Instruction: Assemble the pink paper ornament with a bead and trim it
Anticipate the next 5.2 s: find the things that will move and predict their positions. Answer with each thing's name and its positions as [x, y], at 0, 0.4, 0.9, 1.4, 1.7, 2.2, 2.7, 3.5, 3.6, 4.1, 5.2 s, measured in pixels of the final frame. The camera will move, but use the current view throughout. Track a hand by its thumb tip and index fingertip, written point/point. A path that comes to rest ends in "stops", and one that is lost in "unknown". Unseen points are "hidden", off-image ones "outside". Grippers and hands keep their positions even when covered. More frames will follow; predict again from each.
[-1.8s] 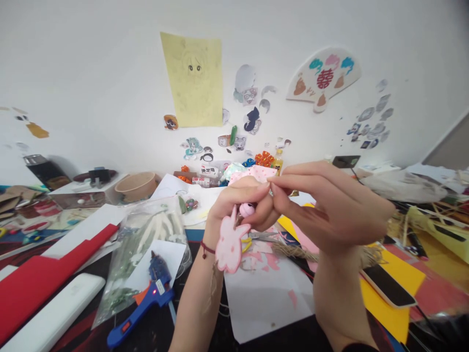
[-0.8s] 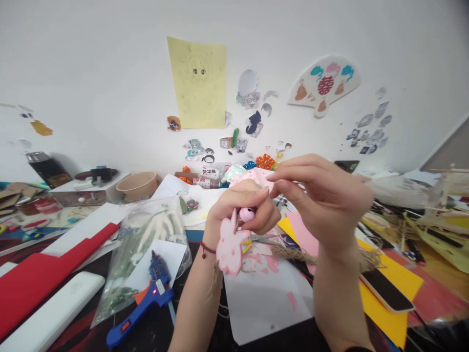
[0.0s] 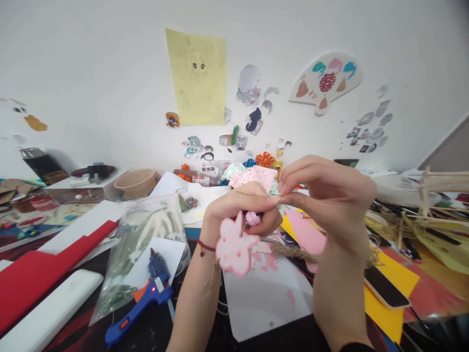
pink paper bunny ornament with bead and twine: [235, 244] [238, 245] [248, 242] [258, 220] [254, 212] [251, 217] [250, 207] [252, 189] [254, 187] [259, 189] [261, 174]
left hand: [286, 203]/[248, 235] [291, 200]/[251, 235] [296, 201]/[259, 234] [288, 184]/[260, 209] [281, 179]/[253, 203] [279, 189]/[248, 205] [272, 171]/[250, 196] [255, 158]/[255, 169] [256, 158]/[254, 166] [258, 158]/[252, 161] [268, 154]/[264, 146]
right hand: [275, 196]/[284, 198] [278, 191]/[287, 201] [287, 180]/[294, 191] [293, 155]/[293, 170] [275, 166]/[278, 173] [271, 176]/[288, 193] [270, 167]/[294, 186] [261, 174]/[263, 177] [263, 179]/[270, 187] [286, 151]/[276, 176] [263, 164]/[262, 158]

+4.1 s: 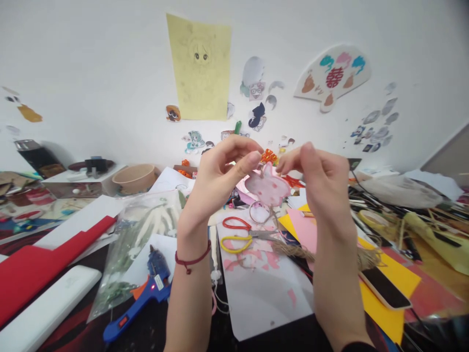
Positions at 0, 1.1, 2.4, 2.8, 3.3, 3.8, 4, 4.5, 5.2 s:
pink paper bunny ornament with bead and twine: [267, 187] [269, 171] [287, 184] [290, 185] [285, 184] [285, 179] [282, 180] [289, 184] [289, 177]
left hand: [268, 154]/[260, 157] [280, 149]/[275, 141] [296, 157]/[296, 151] [298, 155]/[291, 154] [305, 156]/[291, 156] [309, 160]/[292, 159] [305, 161]/[290, 163] [305, 161]/[290, 161] [298, 153]/[300, 149]
right hand: [298, 147]/[284, 174] [271, 161]/[271, 154] [299, 162]/[302, 161] [300, 163]/[310, 152] [303, 165]/[307, 160] [302, 173]/[292, 165] [299, 172]/[287, 171] [311, 164]/[307, 164] [296, 164]/[312, 148]

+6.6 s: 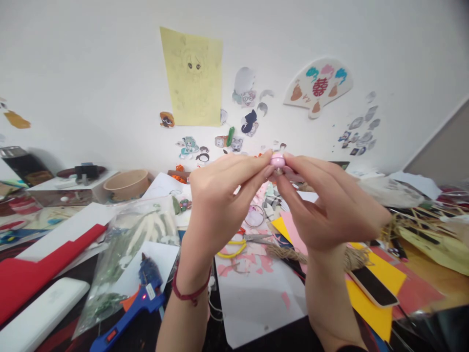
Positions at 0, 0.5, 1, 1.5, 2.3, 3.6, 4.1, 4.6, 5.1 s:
pink paper bunny ornament with bead and twine: [281, 169] [280, 173] [276, 178] [282, 178] [271, 180] [277, 176] stops
left hand: [277, 170]/[294, 170] [286, 176]/[294, 168] [285, 182]/[286, 171] [286, 177]/[283, 168] [280, 171]/[272, 165] [275, 168]/[279, 159] [268, 170]/[281, 161] [270, 176]/[282, 162] [269, 176]/[284, 162]
right hand: [282, 167]/[280, 161] [282, 168]/[279, 160] [279, 172]/[270, 169] [281, 170]/[277, 164] [282, 171]/[275, 169] [279, 168]/[277, 163] [278, 168]/[273, 157] [277, 172]/[271, 167] [277, 172]/[270, 168]

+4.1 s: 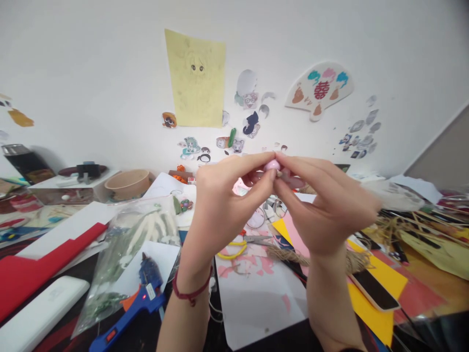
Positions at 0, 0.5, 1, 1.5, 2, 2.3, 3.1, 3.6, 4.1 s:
left hand: [272, 170]/[285, 162] [274, 177]/[286, 162] [273, 176]/[288, 163] [270, 175]/[283, 167] [270, 178]/[284, 166] [271, 176]/[283, 168] [275, 175]/[288, 166] [272, 179]/[282, 170] [276, 178]/[285, 172]
right hand: [281, 168]/[277, 157] [280, 173]/[275, 168] [281, 173]/[274, 168] [279, 175]/[272, 168] stops

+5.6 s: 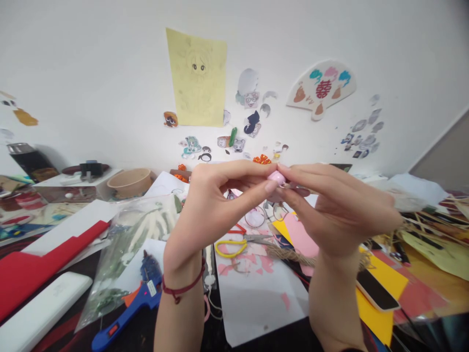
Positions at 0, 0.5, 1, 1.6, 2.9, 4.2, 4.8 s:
pink paper bunny ornament with bead and twine: [280, 187] [279, 180] [271, 184] [266, 186] [266, 179] stops
left hand: [282, 185]/[288, 175] [292, 183]/[285, 172] [265, 162]/[271, 167] [230, 157]/[229, 171] [268, 173]/[270, 168] [269, 177]/[267, 177] [243, 165]/[254, 153]
right hand: [280, 179]/[280, 171] [281, 176]/[279, 168] [273, 178]/[273, 165] [266, 177]/[273, 160] [265, 175]/[266, 162] [264, 179]/[265, 168] [267, 175]/[270, 159]

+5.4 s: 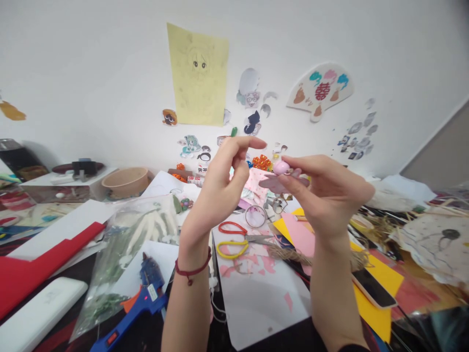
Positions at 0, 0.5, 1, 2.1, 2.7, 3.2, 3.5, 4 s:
pink paper bunny ornament with bead and twine: [279, 181] [285, 177] [292, 195] [300, 211] [308, 209] [300, 213] stops
left hand: [241, 163]/[265, 148] [265, 167]/[279, 150] [284, 181]/[282, 163] [270, 191]/[281, 173] [276, 183]/[278, 174] [278, 186]/[280, 179] [276, 187]/[279, 179] [272, 185]/[278, 178]
right hand: [280, 175]/[289, 158] [286, 169]/[301, 152] [289, 178]/[280, 174] [281, 194]/[282, 201] [289, 182]/[292, 187] [281, 188]/[281, 193] [281, 188]/[281, 195] [286, 186]/[286, 193]

